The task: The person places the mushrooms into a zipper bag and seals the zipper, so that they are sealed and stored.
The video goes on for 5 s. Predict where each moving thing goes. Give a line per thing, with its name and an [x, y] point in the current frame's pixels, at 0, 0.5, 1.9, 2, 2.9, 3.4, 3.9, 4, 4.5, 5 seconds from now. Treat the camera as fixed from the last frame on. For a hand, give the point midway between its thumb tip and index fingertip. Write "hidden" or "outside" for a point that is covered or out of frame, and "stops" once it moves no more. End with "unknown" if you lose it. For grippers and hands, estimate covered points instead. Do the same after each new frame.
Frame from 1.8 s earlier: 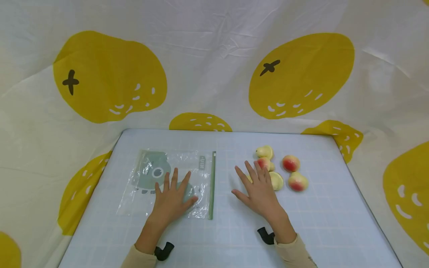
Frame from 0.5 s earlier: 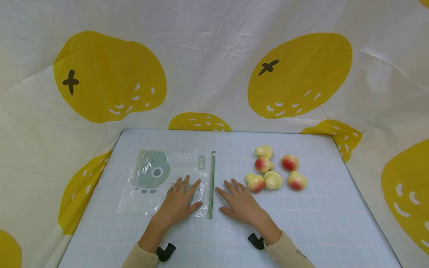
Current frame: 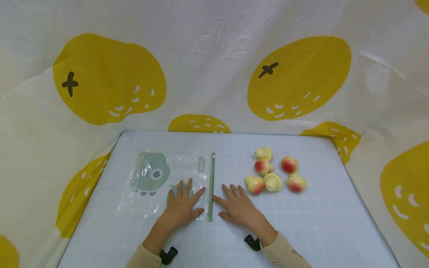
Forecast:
left hand: [203, 201] [198, 201] [196, 194] [196, 191] [199, 199] [195, 195] [195, 197] stops

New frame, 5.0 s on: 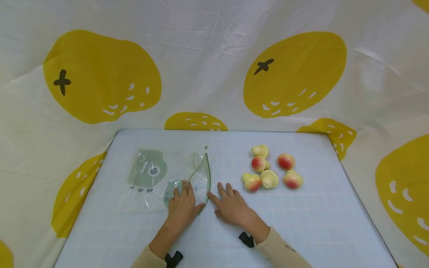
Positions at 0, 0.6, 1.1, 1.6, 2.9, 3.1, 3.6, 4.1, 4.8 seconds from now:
right hand: [210, 204] [212, 196] [227, 180] [241, 171] [299, 168] [299, 171] [297, 177] stops

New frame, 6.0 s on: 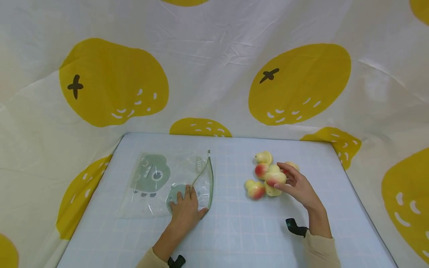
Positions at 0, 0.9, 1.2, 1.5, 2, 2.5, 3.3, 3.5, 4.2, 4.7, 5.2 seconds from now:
yellow toy mushroom with red cap: [275, 176] [242, 174] [232, 176] [218, 179] [206, 181] [203, 176] [190, 169] [189, 169] [178, 167] stops
right hand: [278, 176] [243, 173] [231, 176] [216, 180] [204, 180] [202, 177] [200, 171] [199, 171] [194, 167] [205, 170] [220, 169]

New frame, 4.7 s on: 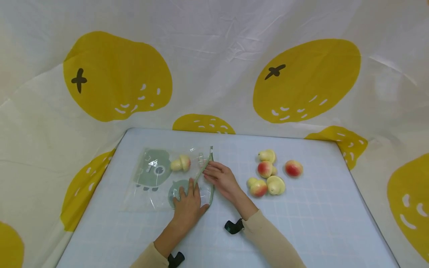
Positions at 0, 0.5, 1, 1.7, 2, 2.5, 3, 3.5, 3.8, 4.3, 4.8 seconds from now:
right hand: [207, 167] [223, 167] [238, 167] [265, 166] [277, 164] [284, 168] [283, 178] [280, 182] stops

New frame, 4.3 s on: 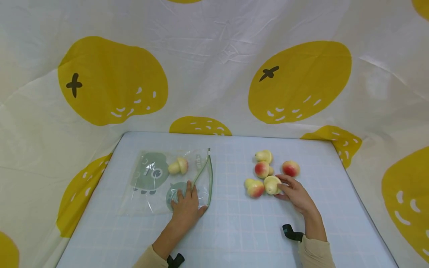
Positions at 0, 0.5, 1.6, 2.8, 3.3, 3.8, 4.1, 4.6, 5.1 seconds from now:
yellow toy mushroom with red cap: [272, 185] [273, 184] [276, 179] [237, 166] [217, 172] [209, 173] [205, 176] [197, 174] [190, 169]
right hand: [277, 182] [278, 182] [282, 175] [242, 162] [222, 167] [212, 169] [209, 171] [205, 173] [198, 173]

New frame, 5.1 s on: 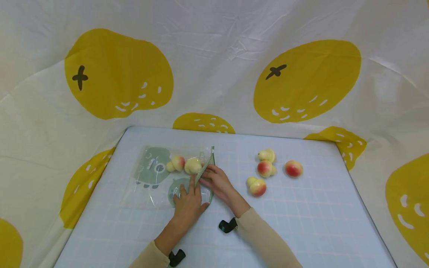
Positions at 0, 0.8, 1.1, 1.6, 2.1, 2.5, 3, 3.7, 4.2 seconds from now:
yellow toy mushroom with red cap: [194, 166] [183, 157] [181, 157] [183, 165] stops
right hand: [201, 170] [191, 159] [189, 160] [201, 168] [214, 170] [226, 168] [245, 165] [285, 159] [302, 159]

